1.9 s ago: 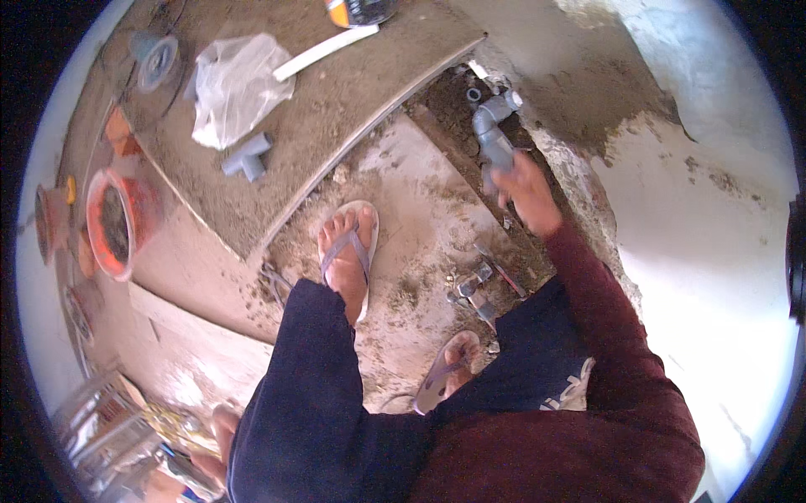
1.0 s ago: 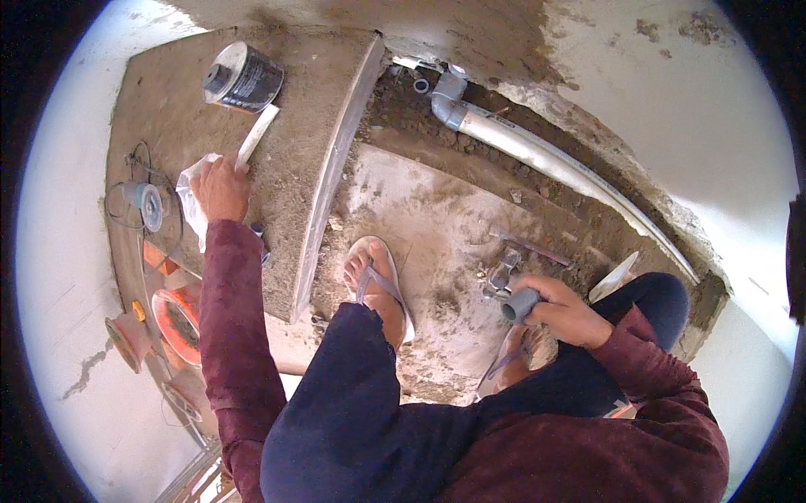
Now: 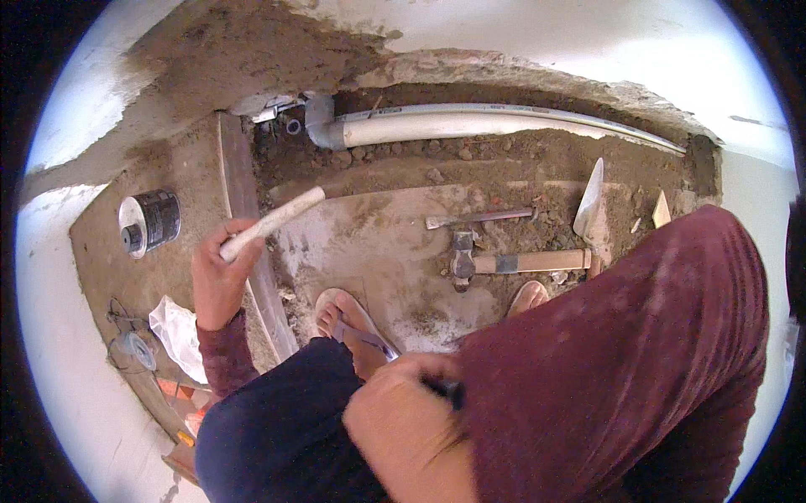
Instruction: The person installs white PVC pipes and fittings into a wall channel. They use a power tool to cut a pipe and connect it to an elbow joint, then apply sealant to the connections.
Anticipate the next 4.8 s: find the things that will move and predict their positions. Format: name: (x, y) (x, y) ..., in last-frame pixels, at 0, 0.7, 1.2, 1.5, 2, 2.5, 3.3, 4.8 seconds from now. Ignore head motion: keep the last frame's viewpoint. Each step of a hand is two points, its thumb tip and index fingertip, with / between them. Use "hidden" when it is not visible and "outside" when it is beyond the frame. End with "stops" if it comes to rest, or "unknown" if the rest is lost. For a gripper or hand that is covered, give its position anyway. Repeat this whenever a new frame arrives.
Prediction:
short white PVC pipe: (271, 223) (264, 124) (272, 124) (253, 158) (94, 257) hidden hidden (425, 160)
grey PVC tee fitting: (447, 392) (652, 328) (659, 338) (641, 316) (765, 227) hidden (249, 203) hidden
left hand: (260, 240)/(252, 230) (268, 129)/(260, 115) (277, 123)/(258, 114) (251, 148)/(232, 138) unknown
right hand: (484, 391)/(479, 371) (665, 357)/(656, 313) (675, 349)/(659, 322) (659, 352)/(657, 314) outside/(404, 296) unknown

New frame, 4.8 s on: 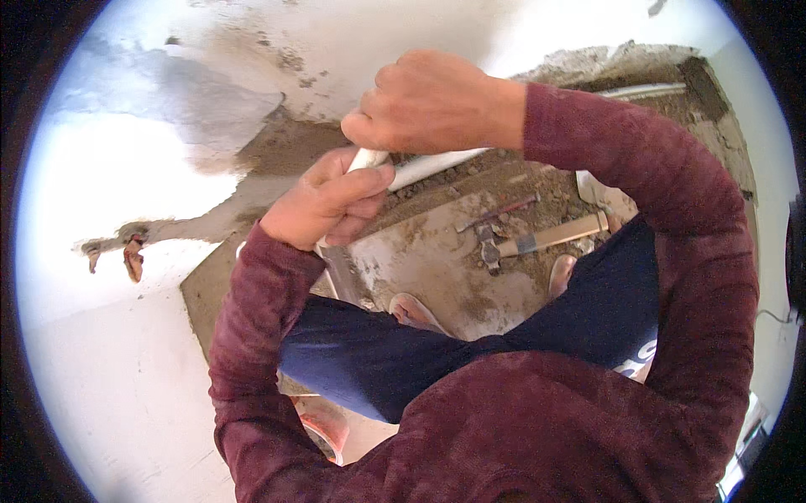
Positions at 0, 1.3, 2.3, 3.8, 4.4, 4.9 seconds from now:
short white PVC pipe: (361, 169) (347, 193) (329, 194) stops
left hand: (373, 175)/(385, 186) (361, 204)/(335, 196) (338, 202)/(321, 205) (329, 199)/(324, 198) (331, 193)/(329, 188) (336, 193)/(333, 192)
right hand: (382, 130)/(383, 121) (384, 202)/(395, 189) (344, 169)/(375, 165) (471, 159)/(463, 146) (466, 164)/(459, 144) (462, 158)/(460, 141)

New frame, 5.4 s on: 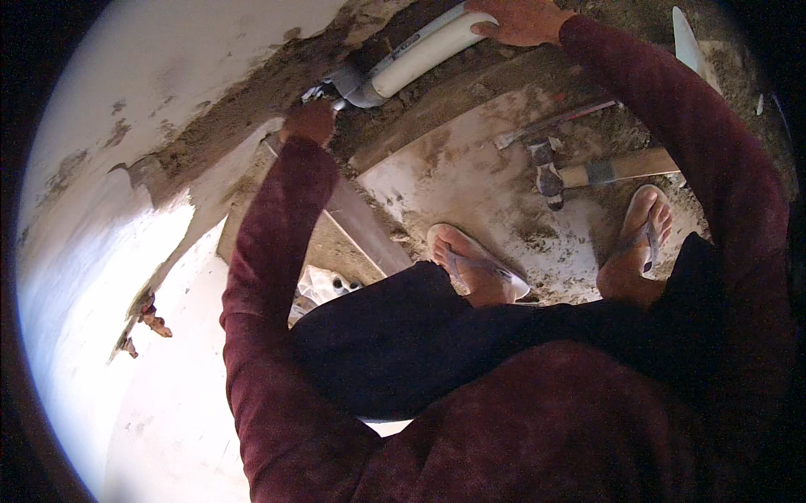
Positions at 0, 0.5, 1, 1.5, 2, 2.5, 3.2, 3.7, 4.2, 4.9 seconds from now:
short white PVC pipe: (322, 113) (326, 112) (322, 112) (324, 112) (324, 115) (311, 155) (325, 118) (327, 109) (332, 109) (334, 123)
left hand: (325, 116)/(320, 115) (331, 115)/(325, 117) (330, 114)/(316, 113) (332, 116)/(318, 121) (320, 120)/(322, 113) (313, 171)/(313, 159) (331, 119)/(321, 116) (330, 101)/(329, 103) (331, 117)/(326, 117) (340, 123)/(330, 125)
right hand: (474, 30)/(468, 6) (472, 27)/(471, 7) (470, 27)/(464, 4) (473, 27)/(466, 6) (473, 26)/(466, 3) (473, 24)/(468, 2) (483, 26)/(475, 4) (478, 31)/(470, 9) (491, 28)/(477, 5) (494, 42)/(478, 24)

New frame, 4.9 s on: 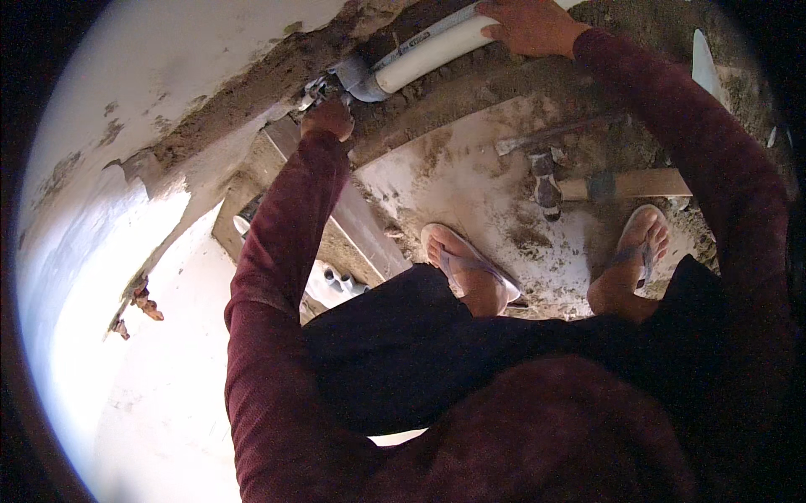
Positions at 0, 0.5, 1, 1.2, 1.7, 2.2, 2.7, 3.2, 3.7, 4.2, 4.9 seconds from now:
short white PVC pipe: (339, 112) (347, 106) (343, 108) (341, 109) (341, 107) (340, 109) (334, 191) (289, 331) (302, 344) (370, 256) (468, 339)
left hand: (345, 112)/(334, 114) (352, 106)/(345, 110) (355, 102)/(350, 103) (349, 106)/(346, 106) (347, 103)/(346, 103) (354, 96)/(345, 96) (350, 179)/(344, 189) (272, 320)/(294, 316) (288, 345)/(300, 326) (382, 277)/(379, 257) (469, 335)/(463, 329)
right hand: (508, 45)/(493, 25) (503, 33)/(495, 6) (497, 31)/(488, 5) (494, 33)/(489, 9) (493, 35)/(487, 10) (490, 33)/(480, 6) (490, 32)/(482, 13) (423, 174)/(416, 155) (523, 145)/(506, 138) (582, 128)/(546, 107) (445, 97)/(446, 95)

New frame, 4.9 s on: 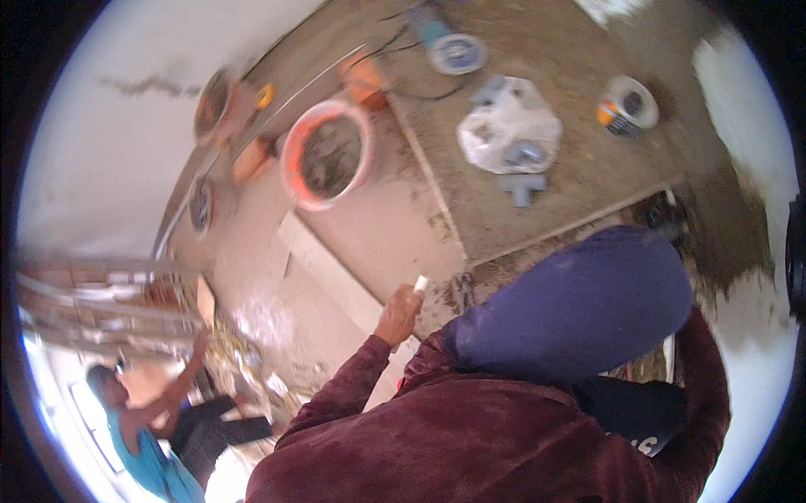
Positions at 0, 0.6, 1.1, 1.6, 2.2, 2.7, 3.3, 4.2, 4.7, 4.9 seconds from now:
short white PVC pipe: (411, 304) (656, 114) (380, 317) (431, 246) (491, 264) (508, 269) (514, 267) (519, 281) (522, 274) (525, 266)
grey PVC tee fitting: (524, 153) (524, 153) (512, 153) (535, 180) (633, 287) (639, 291) (638, 284) (639, 279) (635, 264) (638, 251)
left hand: (419, 305)/(421, 293) (687, 119)/(672, 99) (367, 329)/(413, 307) (485, 220)/(442, 254) (546, 253)/(479, 271) (566, 252)/(507, 275) (578, 260)/(516, 271) (588, 269)/(524, 286) (575, 250)/(519, 282) (573, 241)/(525, 278)
right hand: (652, 295)/(648, 290) (613, 182)/(616, 183) (513, 184)/(511, 174) (538, 202)/(543, 171) (630, 303)/(655, 243) (636, 308)/(652, 243) (650, 292)/(648, 238) (636, 281)/(646, 232) (630, 280)/(631, 223) (633, 269)/(628, 212)

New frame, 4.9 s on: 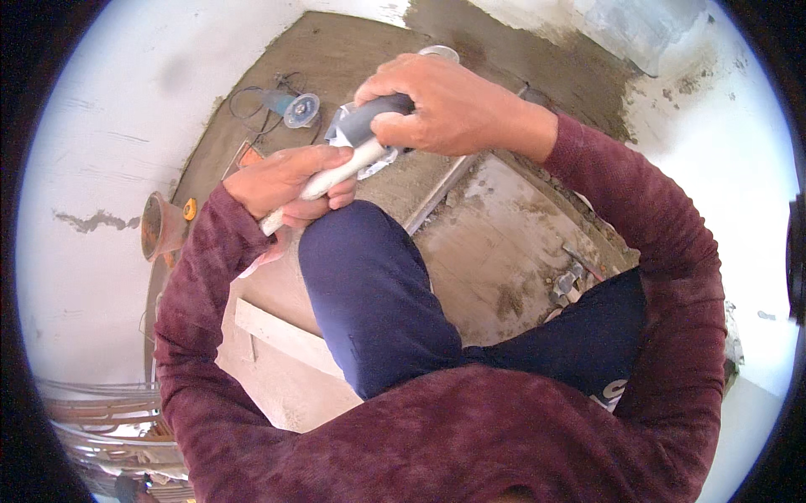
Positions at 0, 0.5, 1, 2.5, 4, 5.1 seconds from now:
short white PVC pipe: (322, 182) (320, 182) (315, 189) (319, 188) (308, 199) (281, 145)
grey PVC tee fitting: (379, 116) (381, 113) (389, 110) (380, 116) (362, 132) (380, 164)
left hand: (346, 148)/(332, 193) (346, 154)/(349, 181) (344, 160)/(361, 182) (349, 149)/(351, 186) (331, 139)/(367, 168) (269, 131)/(288, 109)
right hand: (382, 127)/(373, 107) (382, 121)/(374, 106) (390, 120)/(379, 100) (388, 128)/(372, 104) (367, 145)/(355, 125) (375, 168)/(380, 160)

